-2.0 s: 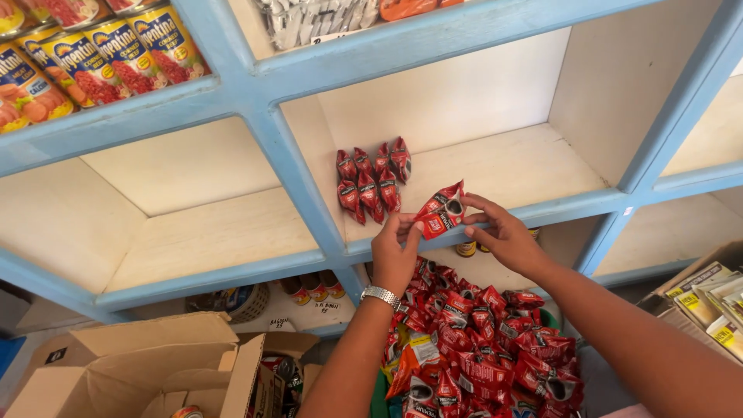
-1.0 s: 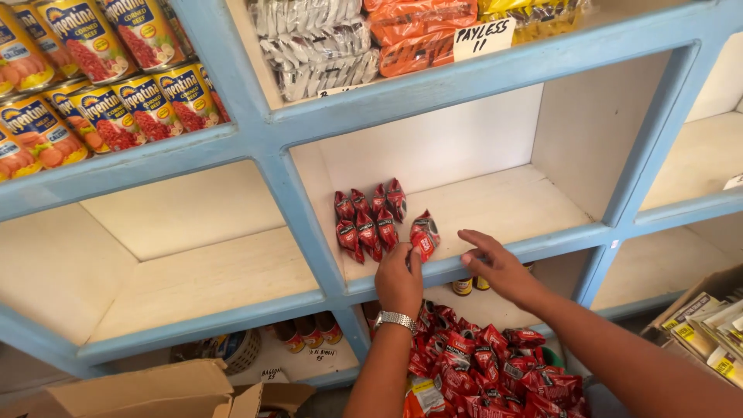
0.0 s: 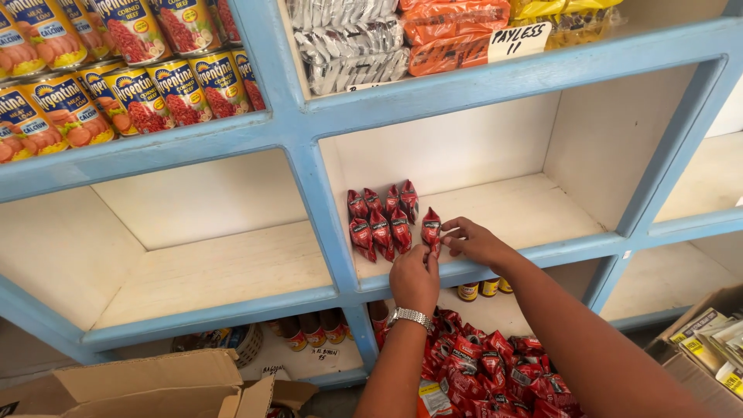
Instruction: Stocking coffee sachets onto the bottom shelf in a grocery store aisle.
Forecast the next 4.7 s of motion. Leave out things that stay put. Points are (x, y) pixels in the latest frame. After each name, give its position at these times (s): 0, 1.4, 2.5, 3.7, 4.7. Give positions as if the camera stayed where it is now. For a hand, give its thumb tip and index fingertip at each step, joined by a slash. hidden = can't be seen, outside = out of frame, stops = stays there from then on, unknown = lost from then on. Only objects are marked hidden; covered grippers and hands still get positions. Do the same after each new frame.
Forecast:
left hand: (433, 254)/(429, 257) (430, 247)/(426, 249) (448, 263)/(442, 246) (427, 213)/(425, 191) (420, 204)/(407, 189)
right hand: (445, 241)/(444, 230) (442, 228)/(431, 219) (443, 234)/(423, 210) (476, 238)/(476, 217) (443, 252)/(432, 230)

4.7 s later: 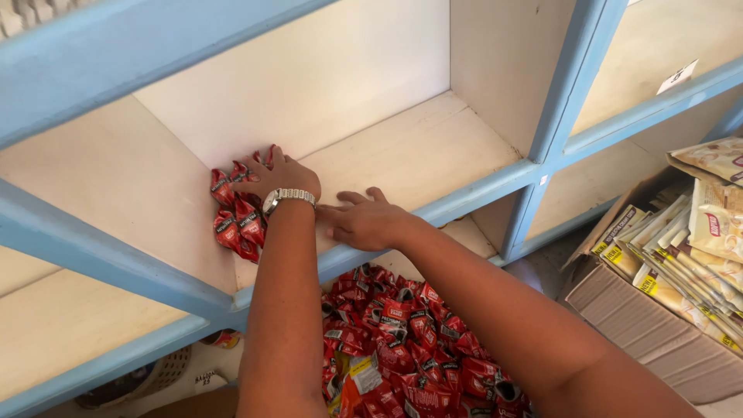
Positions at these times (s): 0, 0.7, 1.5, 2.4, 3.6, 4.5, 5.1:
red coffee sachet: hidden hidden hidden (401, 364) (372, 344) (369, 312) (378, 312)
left hand: (300, 175)/(285, 158) (379, 250)/(370, 216) (408, 399)/(404, 378) (402, 386)/(396, 352) (336, 347)/(350, 337) (330, 317)/(354, 330) (349, 330)/(352, 311)
right hand: (330, 234)/(316, 207) (342, 221)/(327, 198) (398, 311)/(375, 298) (482, 256)/(468, 246) (557, 317)/(551, 346) (385, 309)/(385, 301) (393, 286)/(389, 286)

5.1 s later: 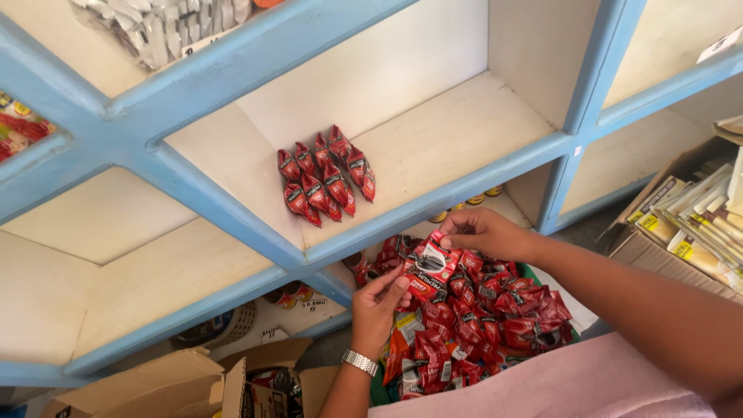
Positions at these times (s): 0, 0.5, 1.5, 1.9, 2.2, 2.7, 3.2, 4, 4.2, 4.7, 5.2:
red coffee sachet: (428, 267) (418, 206) (384, 170) (381, 173) (381, 173) (381, 168) (382, 165) (403, 178) stops
left hand: (403, 282)/(403, 268) (404, 232)/(395, 217) (390, 197)/(387, 186) (386, 197)/(384, 192) (385, 197)/(384, 194) (384, 194)/(383, 192) (391, 191)/(384, 196) (449, 322)/(419, 312) (457, 338)/(430, 323) (470, 290)/(456, 282) (427, 272)/(417, 262)
right hand: (443, 244)/(438, 244) (433, 186)/(432, 182) (408, 184)/(392, 159) (403, 188)/(383, 165) (403, 184)/(385, 162) (404, 180)/(385, 156) (423, 159)/(406, 140) (459, 225)/(449, 211) (463, 258)/(447, 248) (454, 268)/(459, 264) (480, 260)/(454, 238)

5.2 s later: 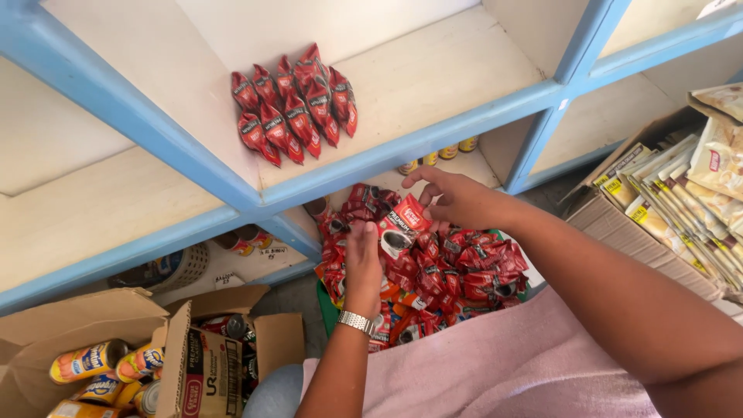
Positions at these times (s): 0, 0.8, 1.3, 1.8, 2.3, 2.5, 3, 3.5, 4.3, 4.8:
red coffee sachet: (402, 228) (409, 211) (414, 220) (414, 220) (421, 214) (423, 214) (422, 211) (418, 211) (409, 166) (401, 111)
left hand: (376, 226)/(367, 215) (404, 241)/(400, 229) (418, 249)/(422, 249) (413, 253)/(413, 245) (412, 253)/(403, 242) (408, 247)/(402, 242) (401, 242)/(397, 247) (404, 243)/(401, 239) (401, 194)/(395, 193) (397, 130)/(390, 130)
right hand: (431, 216)/(407, 190) (413, 180)/(423, 194) (412, 184)/(420, 201) (420, 178)/(422, 200) (423, 182)/(422, 194) (426, 176)/(424, 189) (428, 172)/(427, 184) (426, 170)/(426, 180) (433, 163)/(427, 151) (438, 162)/(435, 124)

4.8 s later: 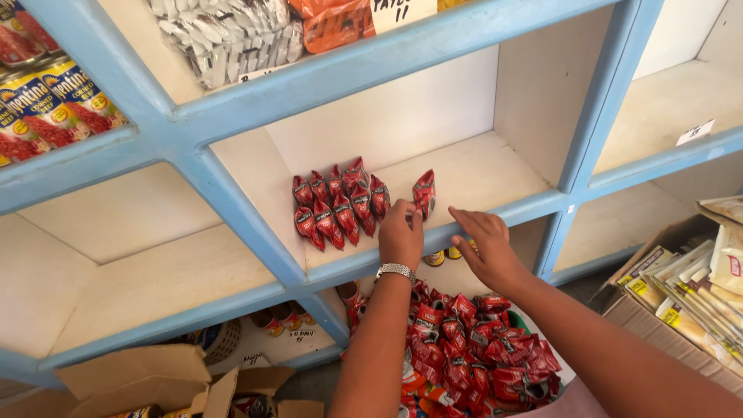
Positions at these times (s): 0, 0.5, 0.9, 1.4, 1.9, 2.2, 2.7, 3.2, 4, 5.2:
red coffee sachet: (424, 195) (417, 195) (400, 190) (379, 178) (361, 176) (352, 172) (353, 172) (353, 172) (364, 164) (364, 164)
left hand: (420, 210)/(415, 210) (422, 216)/(414, 216) (413, 210)/(409, 210) (407, 207)/(389, 193) (409, 209)/(381, 191) (409, 210)/(378, 191) (410, 211)/(382, 190) (409, 210)/(387, 192) (411, 210)/(403, 202) (462, 368)/(461, 347)
right hand: (456, 238)/(452, 207) (455, 213)/(446, 189) (421, 199)/(416, 189) (399, 191)/(399, 177) (385, 179)/(384, 178) (378, 177)/(379, 174) (375, 181)/(374, 170) (379, 184)/(369, 173) (400, 184)/(387, 166) (441, 277)/(426, 265)

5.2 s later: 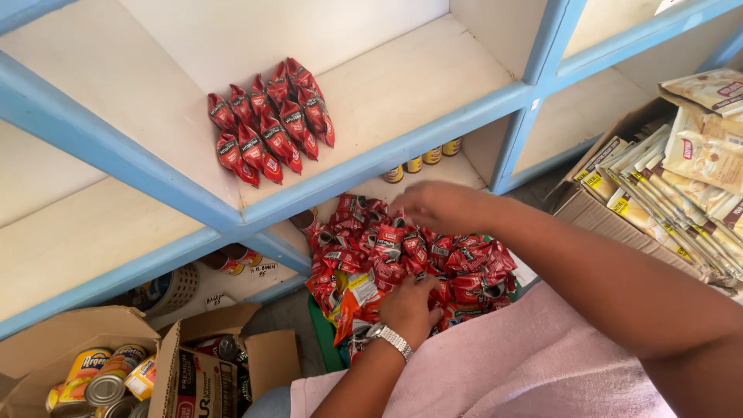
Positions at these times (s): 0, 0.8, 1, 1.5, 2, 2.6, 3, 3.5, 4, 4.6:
red coffee sachet: hidden (384, 235) (390, 228) (389, 209) (398, 205) (397, 212) (399, 219) (393, 225) (395, 219) (401, 218)
left hand: (437, 307)/(435, 286) (366, 233)/(366, 218) (366, 227)/(367, 216) (370, 231)/(369, 222) (369, 238)/(369, 229) (382, 244)/(376, 227) (383, 250)/(375, 232) (377, 241)/(367, 241) (378, 242)/(368, 240) (381, 240)/(374, 238)
right hand: (409, 216)/(391, 205) (417, 230)/(404, 224) (415, 214)/(403, 210) (416, 195)/(414, 196) (424, 187)/(416, 186) (420, 193)/(413, 190) (426, 198)/(419, 194) (424, 203)/(413, 194) (425, 201)/(413, 196) (428, 192)/(420, 193)

